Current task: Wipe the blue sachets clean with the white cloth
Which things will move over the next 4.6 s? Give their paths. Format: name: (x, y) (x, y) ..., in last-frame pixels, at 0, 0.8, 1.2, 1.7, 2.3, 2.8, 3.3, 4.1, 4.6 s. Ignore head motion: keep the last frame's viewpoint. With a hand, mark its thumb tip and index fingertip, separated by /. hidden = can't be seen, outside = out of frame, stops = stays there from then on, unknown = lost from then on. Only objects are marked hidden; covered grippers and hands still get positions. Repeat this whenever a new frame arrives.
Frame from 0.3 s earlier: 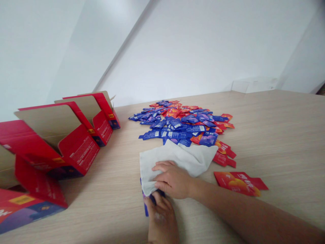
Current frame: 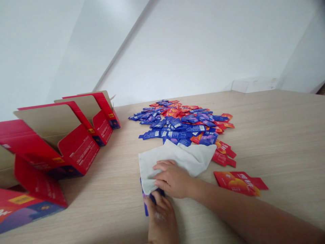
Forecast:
right hand: (155, 183)/(154, 184) (156, 181)/(154, 181) (156, 181)/(153, 179) (155, 183)/(153, 182) (155, 187)/(152, 186) (156, 183)/(151, 180) (156, 181)/(150, 178) (156, 180)/(151, 177) (155, 184)/(152, 183)

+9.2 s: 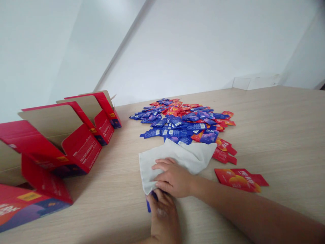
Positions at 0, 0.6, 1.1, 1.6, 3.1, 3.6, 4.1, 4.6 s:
right hand: (157, 186)/(155, 185) (157, 184)/(153, 182) (157, 177)/(155, 177) (157, 181)/(153, 180) (157, 185)/(151, 184) (157, 180)/(152, 177) (157, 180)/(153, 178) (158, 185)/(152, 183)

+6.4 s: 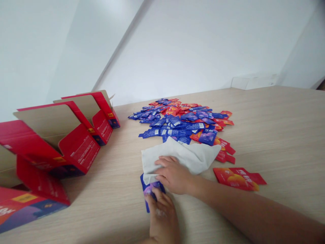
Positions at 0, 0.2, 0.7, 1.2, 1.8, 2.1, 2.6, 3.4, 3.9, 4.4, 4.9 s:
right hand: (158, 177)/(155, 178) (157, 182)/(153, 181) (157, 178)/(156, 178) (157, 186)/(152, 184) (157, 179)/(154, 178) (157, 184)/(152, 183) (158, 182)/(153, 181) (157, 178)/(156, 178) (157, 184)/(154, 183) (157, 182)/(154, 181) (158, 178)/(154, 177)

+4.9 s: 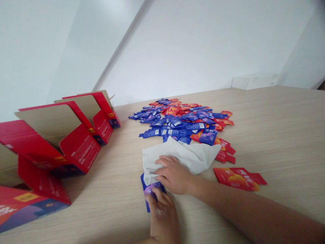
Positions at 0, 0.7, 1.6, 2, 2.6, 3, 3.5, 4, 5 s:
right hand: (158, 178)/(154, 177) (158, 178)/(154, 177) (158, 184)/(154, 182) (158, 178)/(155, 178) (158, 177)/(156, 177) (158, 186)/(153, 184) (158, 182)/(155, 181) (158, 177)/(156, 177) (158, 185)/(154, 184)

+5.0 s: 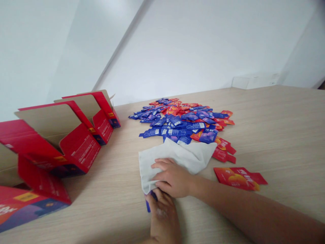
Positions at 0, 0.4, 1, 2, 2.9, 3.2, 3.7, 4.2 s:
right hand: (157, 185)/(153, 184) (158, 178)/(156, 178) (158, 178)/(157, 178) (158, 185)/(153, 183) (158, 181)/(153, 177) (159, 183)/(154, 181) (159, 179)/(157, 179) (158, 183)/(156, 181)

